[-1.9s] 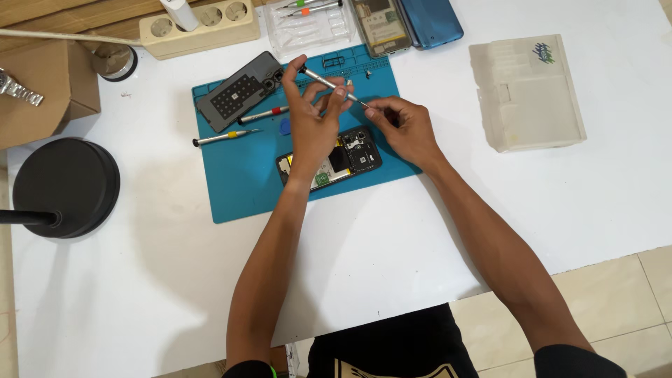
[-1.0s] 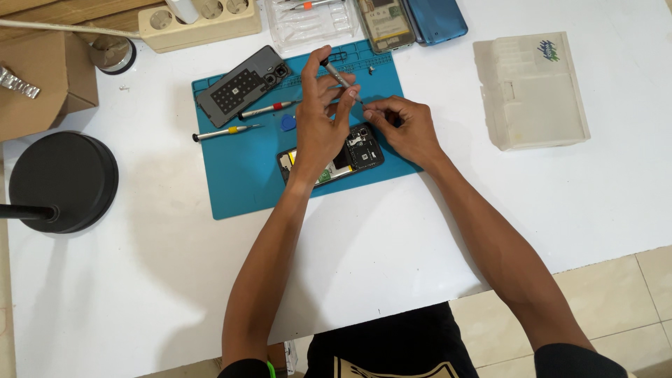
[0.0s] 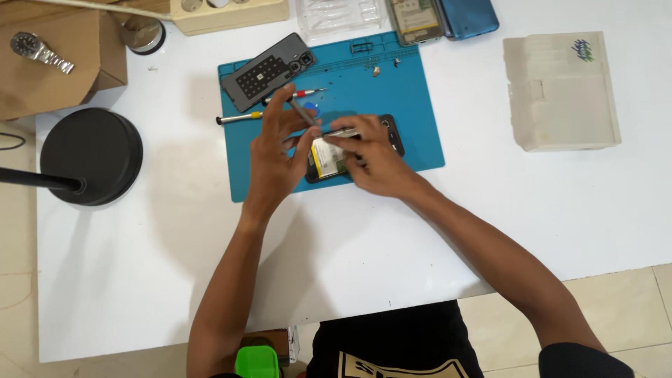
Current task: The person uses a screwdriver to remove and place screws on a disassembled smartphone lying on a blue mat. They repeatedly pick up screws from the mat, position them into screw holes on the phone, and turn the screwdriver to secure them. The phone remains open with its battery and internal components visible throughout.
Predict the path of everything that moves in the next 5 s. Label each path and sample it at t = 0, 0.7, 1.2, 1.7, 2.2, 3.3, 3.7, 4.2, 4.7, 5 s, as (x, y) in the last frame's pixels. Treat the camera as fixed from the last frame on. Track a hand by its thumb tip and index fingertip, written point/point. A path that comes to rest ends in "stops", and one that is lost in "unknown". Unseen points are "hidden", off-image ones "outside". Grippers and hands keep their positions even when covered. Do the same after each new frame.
silver precision screwdriver with black cap: (306, 116) (296, 139) (305, 147) (304, 145) (310, 152) (303, 152) (305, 156) (307, 152) stops
left hand: (318, 130)/(289, 87) (307, 155)/(289, 112) (318, 169)/(302, 125) (316, 155)/(304, 127) (312, 158)/(314, 135) (312, 167)/(302, 135) (316, 172)/(300, 138) (317, 169)/(306, 135) stops
right hand: (352, 159)/(325, 144) (342, 173)/(309, 165) (334, 172)/(314, 159) (309, 172)/(297, 123) (314, 170)/(298, 116) (385, 96)/(368, 78) (382, 91)/(371, 72) (377, 80)/(372, 72) (366, 80)/(367, 75) (363, 75)/(367, 69)

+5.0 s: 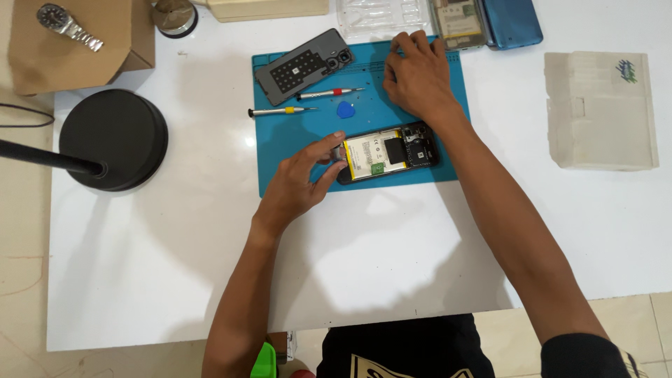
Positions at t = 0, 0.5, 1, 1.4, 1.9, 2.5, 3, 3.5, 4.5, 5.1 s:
silver precision screwdriver with black cap: (337, 152) (338, 150) (342, 151) (308, 128) (309, 130) (316, 132) (328, 125) (327, 118) (334, 108) (342, 109)
left hand: (343, 167)/(338, 135) (346, 164)/(343, 132) (348, 162)/(348, 133) (321, 138)/(277, 101) (326, 138)/(281, 107) (332, 141)/(292, 111) (335, 137)/(317, 101) (336, 130)/(320, 91) (339, 128)/(336, 80) (345, 121)/(347, 90)
right hand: (388, 76)/(392, 71) (395, 79)/(399, 76) (378, 109)/(386, 103) (356, 148)/(356, 135) (358, 148)/(359, 126) (357, 151)/(358, 129) (354, 147)/(349, 128) (356, 146)/(350, 125) (352, 147)/(356, 117) (340, 134)/(331, 85)

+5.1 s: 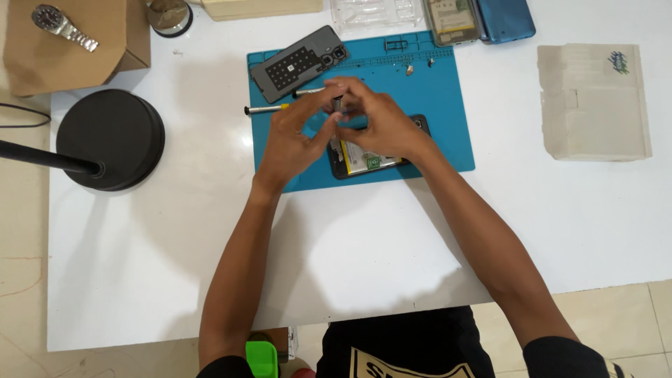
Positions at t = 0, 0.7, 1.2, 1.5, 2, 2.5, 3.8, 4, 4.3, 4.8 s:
silver precision screwdriver with black cap: (338, 106) (327, 107) (333, 110) (330, 113) (329, 111) (335, 114) (333, 109) (328, 102) (317, 95) (323, 96)
left hand: (341, 118)/(342, 86) (336, 122)/(330, 88) (339, 124)/(336, 94) (341, 126)/(333, 92) (335, 125)/(333, 90) (340, 129)/(342, 92) (341, 130)/(334, 83) (338, 118)/(322, 72) (333, 105)/(296, 61) (340, 110)/(308, 65)
right hand: (337, 131)/(327, 82) (329, 140)/(316, 79) (333, 132)/(320, 77) (340, 134)/(329, 85) (396, 74)/(397, 66) (391, 72)/(398, 71) (342, 139)/(345, 125) (346, 135)/(348, 120) (354, 129)/(354, 112) (353, 128)/(355, 113)

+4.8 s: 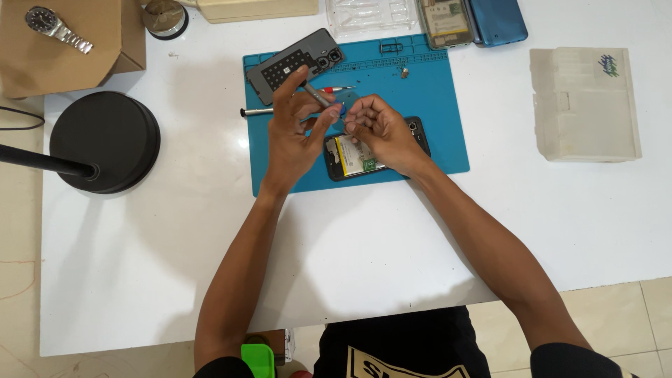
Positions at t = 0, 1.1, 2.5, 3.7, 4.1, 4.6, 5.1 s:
silver precision screwdriver with black cap: (319, 98) (327, 112) (325, 111) (322, 113) (325, 113) stops
left hand: (336, 112)/(303, 67) (331, 131)/(334, 90) (329, 119)/(328, 92) (330, 124)/(325, 90) (334, 134)/(330, 86) (331, 132)/(329, 90) (334, 138)/(330, 96)
right hand: (349, 130)/(350, 115) (347, 143)/(340, 128) (325, 128)/(328, 122) (420, 73)/(423, 70) (413, 70)/(412, 58) (409, 72)/(411, 70) (411, 72)/(415, 71)

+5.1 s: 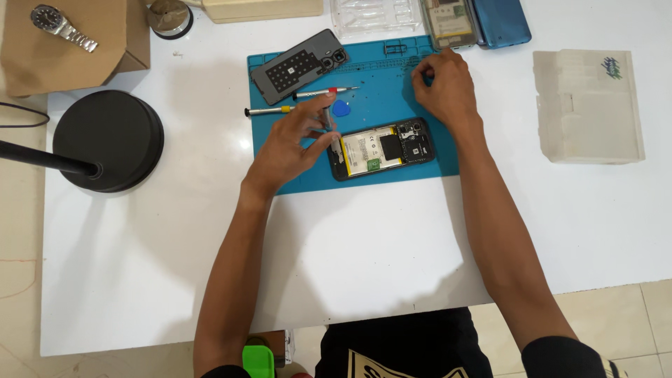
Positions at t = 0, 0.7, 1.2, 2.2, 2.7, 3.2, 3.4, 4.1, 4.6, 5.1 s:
silver precision screwdriver with black cap: (330, 118) (323, 120) (327, 121) (313, 118) (313, 118) (379, 105) (395, 101) (401, 123) (402, 131) (409, 143)
left hand: (337, 138)/(334, 97) (330, 133)/(321, 97) (338, 132)/(328, 98) (332, 130)/(294, 91) (331, 130)/(293, 90) (390, 120)/(375, 75) (404, 119)/(397, 70) (406, 146)/(406, 95) (405, 152)/(413, 108) (401, 156)/(423, 131)
right hand: (414, 74)/(418, 73) (416, 71)/(424, 74) (386, 101)/(386, 92) (342, 146)/(345, 121) (346, 147)/(348, 119) (419, 137)/(406, 103) (427, 140)/(415, 102) (429, 161)/(410, 113) (425, 162)/(410, 111) (408, 161)/(417, 99)

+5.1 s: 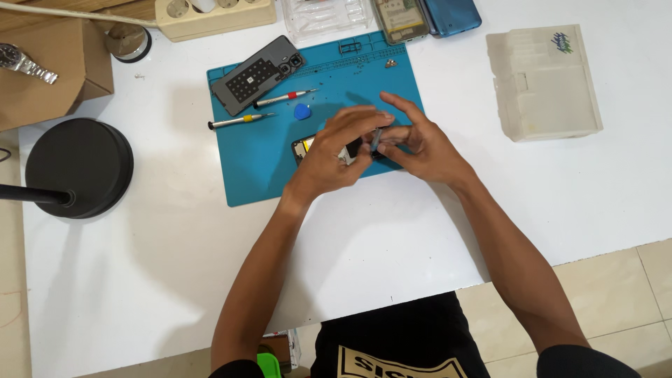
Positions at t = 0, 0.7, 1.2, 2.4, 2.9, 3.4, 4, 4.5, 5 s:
silver precision screwdriver with black cap: (376, 139) (374, 130) (371, 136) (370, 134) (372, 135) (372, 137) (367, 141) (371, 141) (336, 93)
left hand: (372, 151)/(386, 125) (384, 146)/(385, 106) (373, 152)/(383, 111) (372, 151)/(376, 115) (374, 149)/(378, 115) (375, 152)/(379, 117) (372, 157)/(377, 119) (376, 157)/(380, 123) (351, 108)/(324, 63)
right hand: (382, 155)/(382, 94) (380, 177)/(390, 94) (368, 171)/(378, 101) (380, 71)/(366, 57) (370, 63)/(371, 60) (384, 59)/(373, 55) (383, 64)/(372, 61) (384, 71)/(370, 61) (379, 67)/(373, 53)

